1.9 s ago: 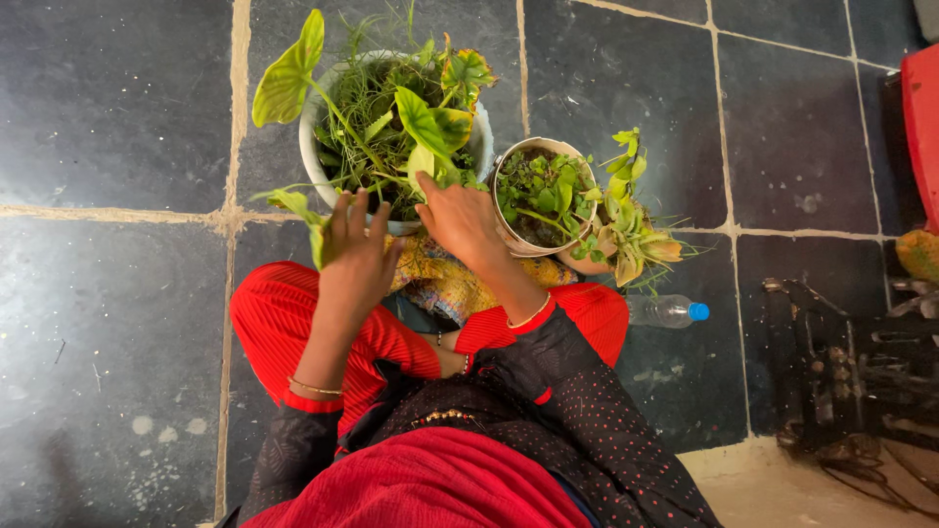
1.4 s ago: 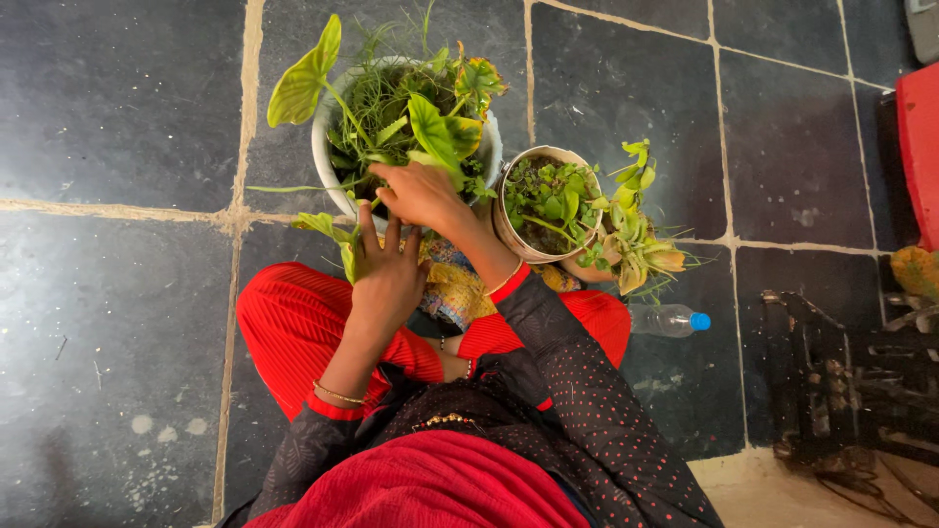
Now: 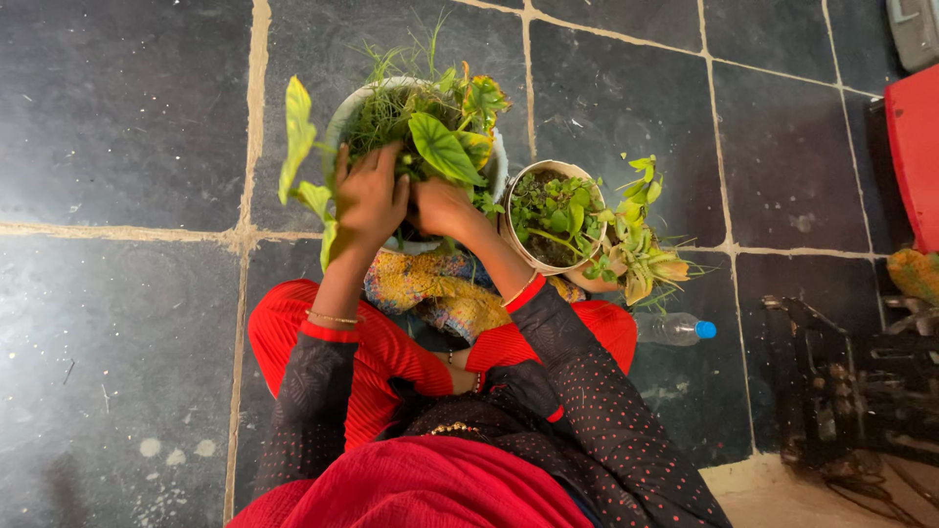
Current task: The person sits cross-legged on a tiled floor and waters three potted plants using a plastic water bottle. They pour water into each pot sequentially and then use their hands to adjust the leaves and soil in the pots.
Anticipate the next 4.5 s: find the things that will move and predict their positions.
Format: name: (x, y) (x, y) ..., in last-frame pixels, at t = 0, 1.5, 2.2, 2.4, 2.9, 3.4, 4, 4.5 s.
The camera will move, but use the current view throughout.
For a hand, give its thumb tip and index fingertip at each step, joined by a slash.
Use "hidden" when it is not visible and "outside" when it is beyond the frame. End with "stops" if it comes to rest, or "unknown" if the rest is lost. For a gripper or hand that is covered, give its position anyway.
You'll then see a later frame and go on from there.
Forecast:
left hand: (404, 177)/(396, 142) (396, 204)/(387, 144) (517, 275)/(535, 241) (504, 283)/(524, 247) (504, 282)/(527, 247) (510, 284)/(529, 250) (587, 273)/(607, 251) (671, 266)/(712, 236)
right hand: (409, 214)/(413, 204) (431, 147)/(406, 95) (544, 298)/(567, 248) (541, 300)/(557, 253) (586, 314)/(591, 287) (683, 272)/(689, 241) (680, 274)/(691, 237) (667, 287)/(672, 258)

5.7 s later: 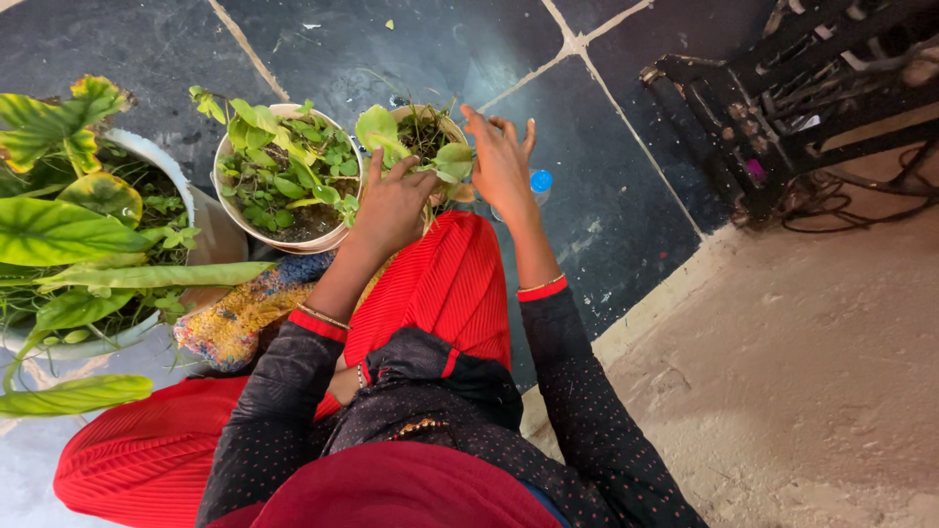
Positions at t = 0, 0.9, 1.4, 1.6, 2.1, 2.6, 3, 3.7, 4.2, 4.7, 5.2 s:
left hand: (416, 209)/(431, 180) (414, 200)/(421, 146) (330, 226)/(333, 179) (310, 245)/(312, 204) (285, 276)/(290, 241) (120, 374)/(83, 351) (92, 395)/(64, 380) (71, 322)/(34, 300) (158, 276)/(123, 261) (102, 305)/(58, 275) (104, 302)/(71, 265)
right hand: (482, 163)/(465, 110) (483, 178)/(462, 129) (400, 246)/(376, 223) (409, 223)/(384, 185) (412, 218)/(388, 182) (372, 306)/(346, 284) (223, 324)/(184, 308) (196, 374)/(151, 358) (199, 327)/(162, 309) (164, 274)/(59, 228) (123, 206)/(48, 197)

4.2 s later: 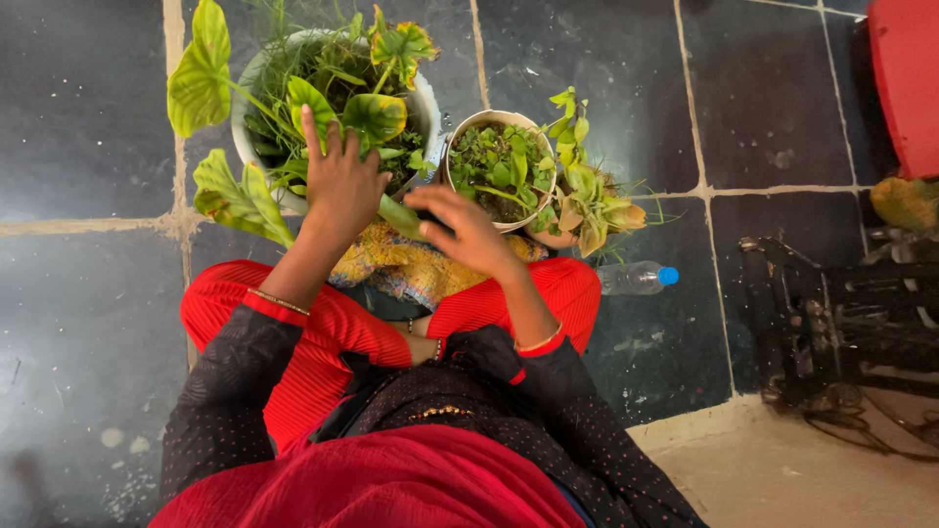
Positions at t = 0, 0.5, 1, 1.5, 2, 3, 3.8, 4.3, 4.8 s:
left hand: (388, 175)/(367, 151) (359, 173)/(347, 134) (363, 171)/(364, 133) (384, 168)/(368, 139) (387, 188)/(370, 161) (349, 234)/(336, 204) (358, 202)/(340, 172) (330, 218)/(321, 191) (335, 246)/(340, 213)
right hand: (423, 229)/(408, 201) (399, 177)/(379, 105) (419, 116)/(389, 81) (423, 138)/(411, 96) (393, 118)/(363, 82) (426, 140)/(399, 110) (438, 209)/(416, 189) (402, 242)/(374, 219) (387, 271)/(354, 229)

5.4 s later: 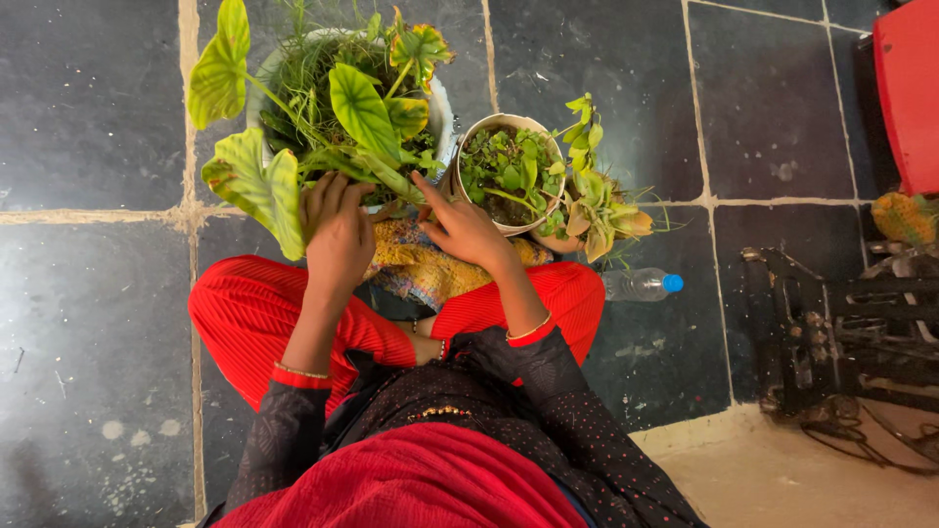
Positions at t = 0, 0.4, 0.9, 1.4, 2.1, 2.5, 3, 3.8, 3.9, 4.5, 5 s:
left hand: (361, 211)/(366, 186) (385, 200)/(391, 180) (405, 226)/(405, 200) (355, 184)/(361, 168) (336, 170)/(317, 139) (331, 176)/(310, 145) (335, 180)/(315, 147) (402, 184)/(404, 134) (422, 191)/(432, 147) (469, 227)/(481, 200) (488, 247)/(505, 214)
right hand: (425, 229)/(416, 168) (425, 223)/(404, 173) (356, 174)/(314, 149) (387, 150)/(375, 125) (362, 130)/(341, 101) (331, 120)/(290, 89) (333, 114)/(293, 78) (484, 236)/(489, 200) (492, 239)/(496, 204) (498, 239)/(503, 203) (605, 258)/(611, 233)

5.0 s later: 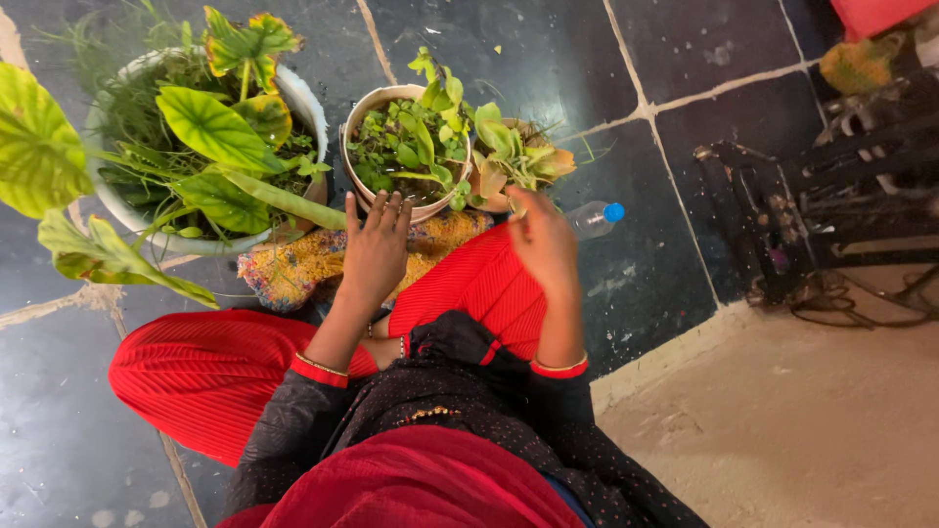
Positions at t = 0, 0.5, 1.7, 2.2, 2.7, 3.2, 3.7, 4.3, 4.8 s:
left hand: (399, 239)/(405, 200) (402, 241)/(405, 198) (519, 188)/(520, 160) (512, 191)/(521, 156) (500, 217)/(519, 189) (501, 259)/(512, 233) (444, 253)/(451, 234) (404, 247)/(404, 205) (392, 249)/(391, 205)
right hand: (513, 218)/(512, 189) (558, 165)/(550, 125) (569, 133)/(546, 115) (534, 127)/(510, 106) (574, 203)/(567, 175) (531, 226)/(528, 183) (490, 246)/(482, 217) (564, 262)/(604, 245) (553, 218)/(595, 207)

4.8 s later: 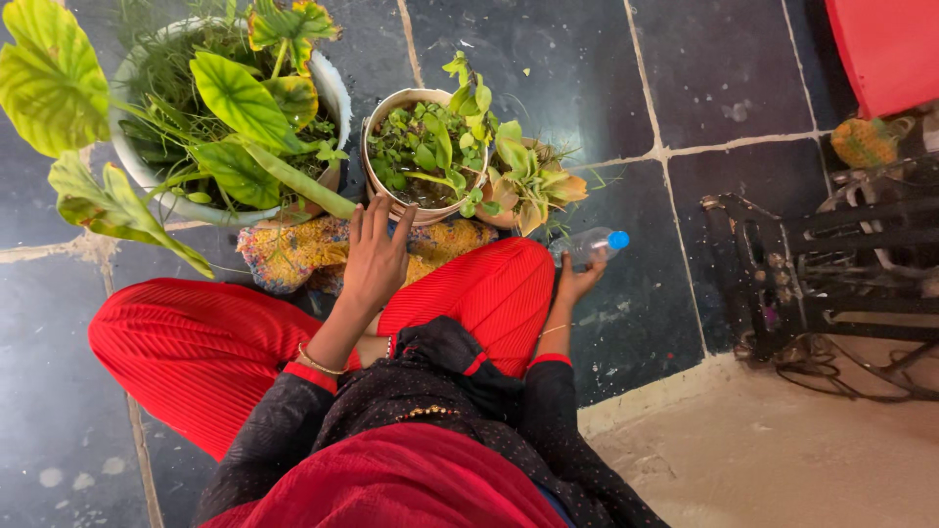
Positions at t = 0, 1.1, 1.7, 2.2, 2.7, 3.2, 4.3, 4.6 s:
clear plastic water bottle with blue cap: (587, 248) (392, 219) (381, 198) (386, 190) (400, 197) (368, 198) (404, 236) (402, 245)
left hand: (403, 247)/(410, 204) (296, 235)/(288, 205) (296, 236)/(289, 208) (297, 238)/(291, 206) (295, 239)/(289, 206) (296, 239)/(289, 203) (292, 239)/(289, 205) (325, 246)/(328, 215)
right hand: (562, 242)/(604, 237) (410, 238)/(396, 204) (367, 200)/(367, 171) (376, 193)/(371, 165) (391, 188)/(392, 169) (376, 219)/(366, 178) (425, 228)/(384, 226) (423, 244)/(387, 245)

